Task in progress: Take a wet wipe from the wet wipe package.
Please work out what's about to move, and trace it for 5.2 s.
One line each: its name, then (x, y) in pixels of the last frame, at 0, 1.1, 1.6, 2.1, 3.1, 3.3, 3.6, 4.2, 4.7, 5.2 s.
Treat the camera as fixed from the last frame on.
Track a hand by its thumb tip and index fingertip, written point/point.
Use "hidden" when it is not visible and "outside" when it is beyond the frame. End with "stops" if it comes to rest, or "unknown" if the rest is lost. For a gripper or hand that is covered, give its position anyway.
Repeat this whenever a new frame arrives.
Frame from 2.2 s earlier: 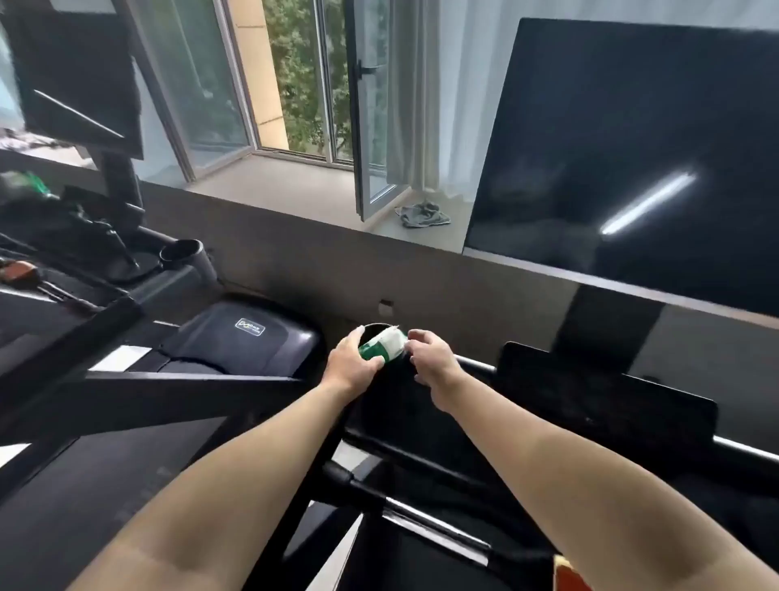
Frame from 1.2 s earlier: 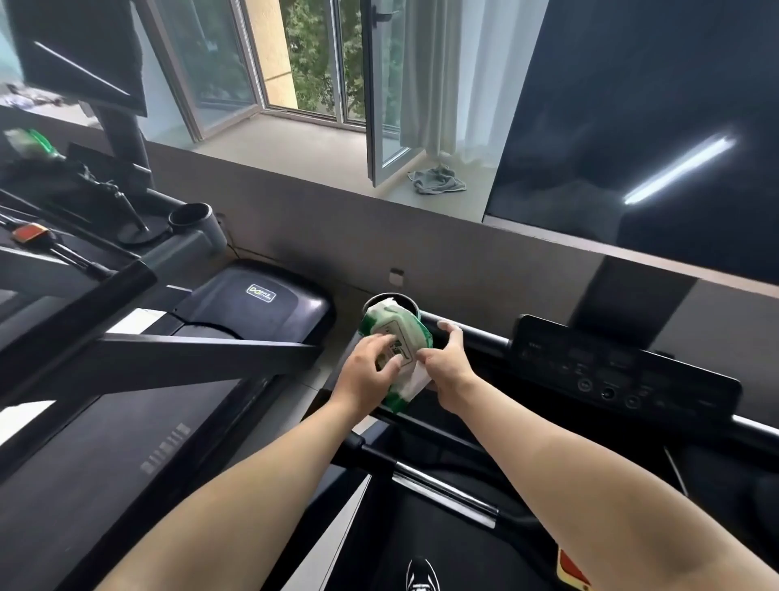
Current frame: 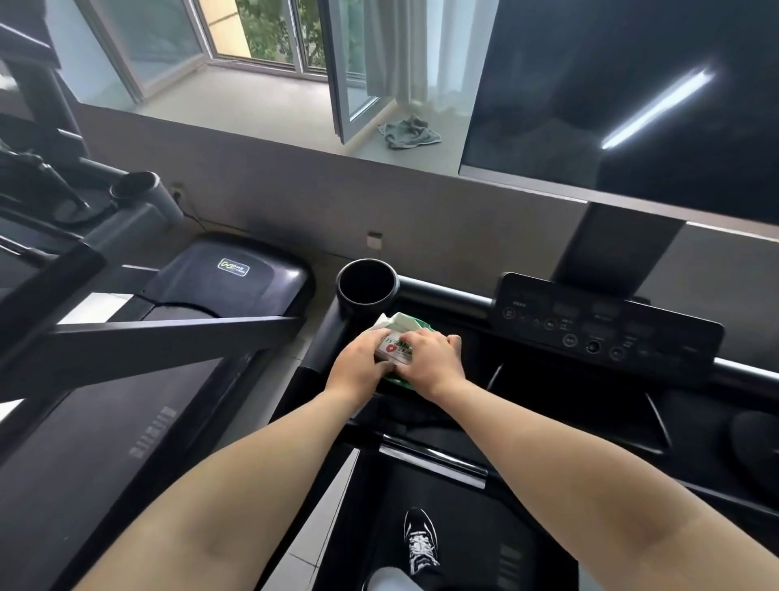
green and white wet wipe package: (396, 346) (409, 350) (405, 349) (407, 347) (403, 349) (402, 348) (403, 349) (399, 347) (401, 350) (389, 287)
white wet wipe: hidden hidden hidden hidden (391, 347) (390, 340) (381, 360) (362, 409) (364, 400) (366, 392)
left hand: (389, 365)/(387, 332) (404, 351)/(401, 341) (407, 351)/(404, 348) (404, 341)/(400, 343) (374, 311)/(380, 312) (372, 298)/(376, 296) (383, 318)/(384, 322) (380, 363)/(393, 351) (381, 370)/(389, 354) (391, 338)/(377, 295)
right hand: (393, 359)/(400, 342) (431, 349)/(426, 330) (413, 352)/(406, 351) (410, 353)/(408, 351) (407, 354)/(405, 352) (407, 355)/(404, 351) (425, 353)/(422, 327) (404, 370)/(393, 360) (423, 373)/(426, 338) (424, 288)/(423, 252)

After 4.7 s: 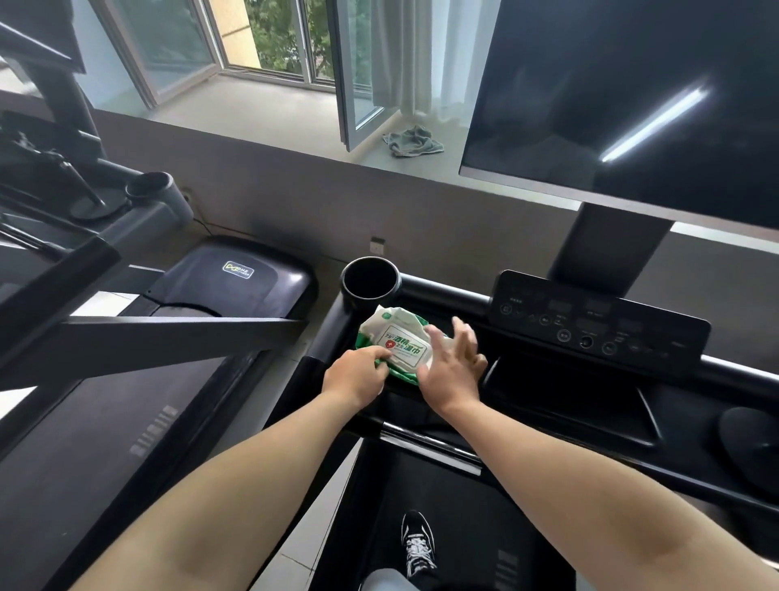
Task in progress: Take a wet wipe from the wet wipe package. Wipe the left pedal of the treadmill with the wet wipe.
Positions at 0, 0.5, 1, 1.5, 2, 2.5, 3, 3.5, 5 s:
green and white wet wipe package: (402, 345) (391, 282) (366, 254) (366, 275) (368, 272) (369, 281) (369, 281) (369, 281) hidden
white wet wipe: (366, 389) (368, 381) (369, 326) (357, 333) (338, 326) (349, 422) outside outside outside
left hand: (383, 361)/(390, 346) (392, 329)/(380, 289) (389, 295)/(387, 281) (359, 297)/(362, 284) (325, 295)/(331, 289) (341, 389)/(335, 370) outside outside outside
right hand: (422, 364)/(426, 331) (425, 281)/(424, 247) (386, 251)/(376, 213) (375, 281)/(366, 256) (345, 296)/(346, 278) (355, 393)/(350, 392) outside outside outside

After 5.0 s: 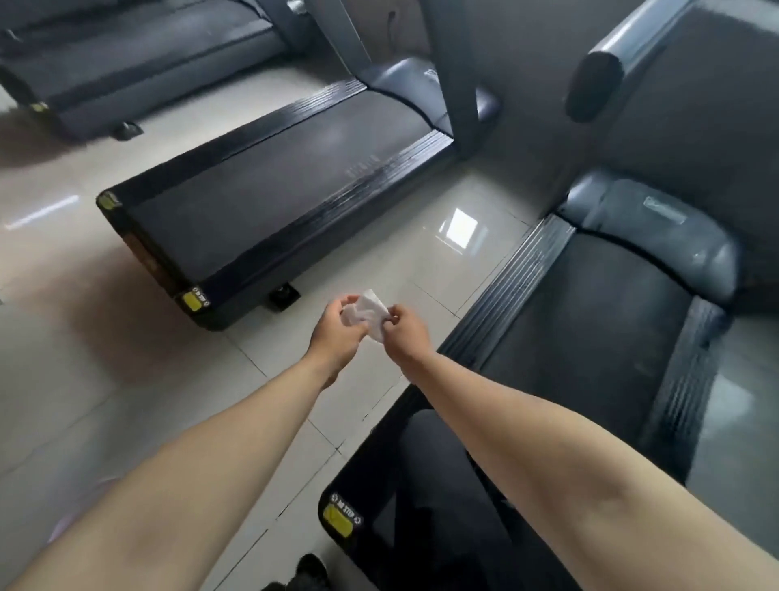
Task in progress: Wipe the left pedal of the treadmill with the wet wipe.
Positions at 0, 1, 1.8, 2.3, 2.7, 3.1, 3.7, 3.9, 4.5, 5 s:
white wet wipe: (368, 314) outside (344, 444) (393, 372) (371, 365) (359, 428) (365, 474) (353, 483) (367, 483) (341, 498)
left hand: (364, 323)/(359, 301) outside (326, 392)/(340, 402) (411, 326)/(390, 348) (387, 358)/(384, 351) (379, 404)/(369, 415) (364, 472)/(355, 477) (355, 477)/(372, 478) (345, 475)/(371, 477) (341, 482)/(364, 476)
right hand: (391, 331)/(379, 327) outside (379, 497)/(379, 488) (416, 397)/(413, 402) (397, 381)/(389, 382) (371, 470)/(367, 456) (353, 467)/(365, 470) (345, 491)/(358, 488) (352, 484)/(371, 485) (330, 494)/(348, 506)

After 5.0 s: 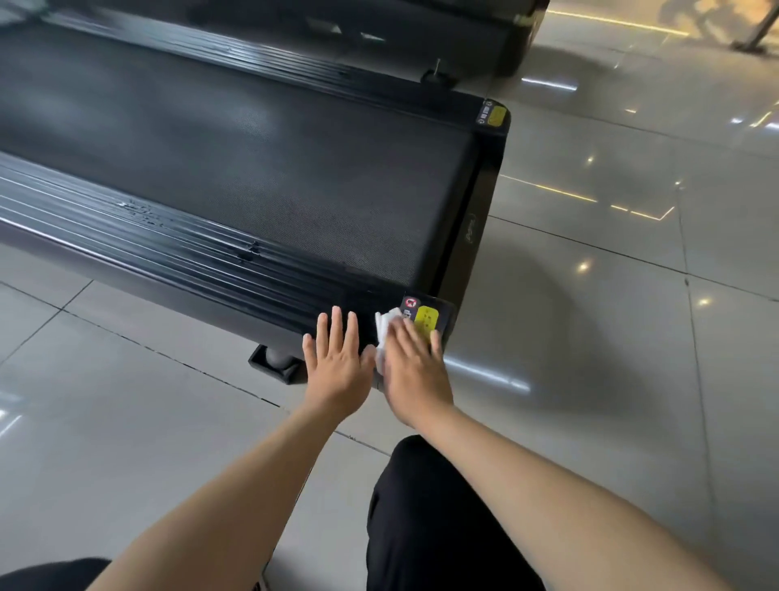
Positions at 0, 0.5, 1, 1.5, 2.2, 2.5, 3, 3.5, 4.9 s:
white wet wipe: (388, 334) (416, 309) (380, 287) (367, 283) (366, 342) (347, 359) (362, 365) (355, 378) (329, 367)
left hand: (365, 343)/(346, 310) (372, 347)/(349, 314) (352, 345)/(317, 305) (313, 346)/(306, 303) (330, 389)/(324, 358) (339, 361)/(337, 360) (353, 369)/(356, 367) (351, 383)/(351, 382) (337, 382)/(340, 372)
right hand: (390, 355)/(395, 317) (407, 327)/(425, 296) (375, 302)/(388, 270) (371, 293)/(374, 267) (376, 366)/(368, 340) (360, 374)/(352, 363) (389, 356)/(375, 333) (390, 361)/(373, 332) (379, 355)/(374, 338)

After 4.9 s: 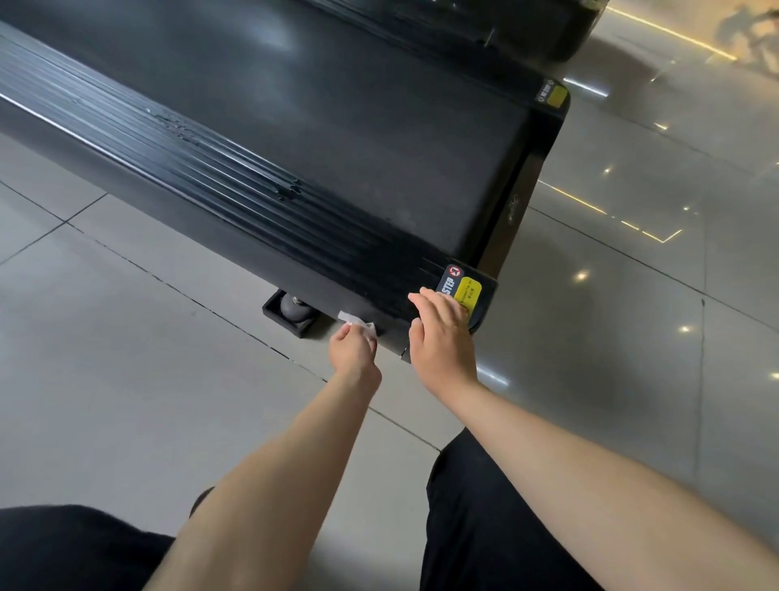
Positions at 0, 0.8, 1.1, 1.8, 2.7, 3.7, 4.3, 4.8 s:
white wet wipe: (358, 324) (332, 316) (349, 307) (327, 317) (368, 315) (293, 285) (327, 229) (395, 230)
left hand: (365, 340)/(367, 332) (345, 324)/(335, 315) (356, 313)/(361, 315) (335, 313)/(354, 312) (400, 329)/(379, 307) (320, 285)/(312, 275) (338, 249)/(334, 231) (393, 250)/(401, 229)
right hand: (422, 318)/(415, 301) (394, 288)/(389, 273) (393, 289)/(388, 274) (393, 289)/(388, 275) (405, 294)/(388, 279) (401, 281)/(378, 272) (404, 271)/(386, 261) (422, 269)/(423, 236)

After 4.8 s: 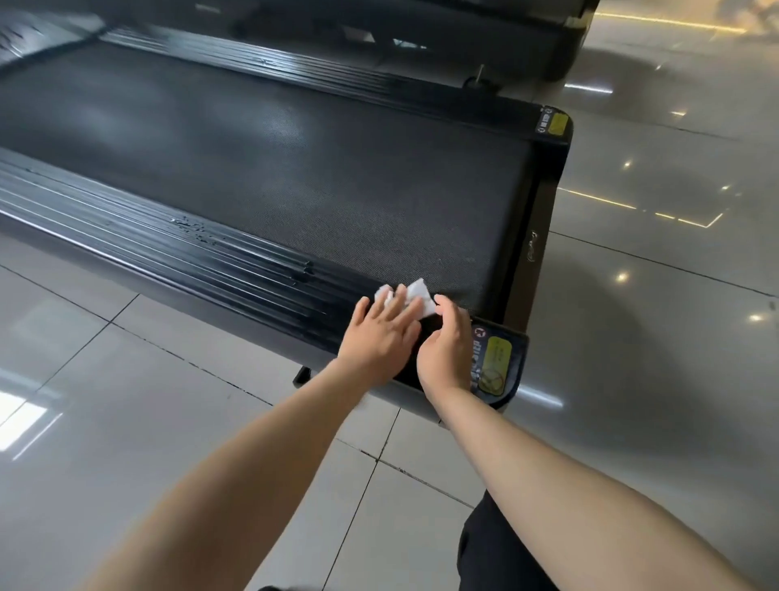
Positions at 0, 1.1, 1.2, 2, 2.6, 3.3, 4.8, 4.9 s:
white wet wipe: (410, 299) (309, 309) (338, 323) (324, 386) (329, 385) (303, 357) (276, 354) (257, 336)
left hand: (412, 321)/(417, 295) (329, 329)/(321, 305) (355, 345)/(349, 318) (341, 388)/(349, 382) (333, 374)/(359, 367) (332, 361)/(308, 346) (292, 342)/(305, 340) (282, 334)/(280, 318)
right hand: (444, 336)/(440, 301) (419, 342)/(400, 327) (413, 343)/(395, 329) (353, 351)/(344, 335) (356, 352)/(345, 334) (359, 347)/(349, 336) (337, 336)/(327, 325) (337, 336)/(327, 324)

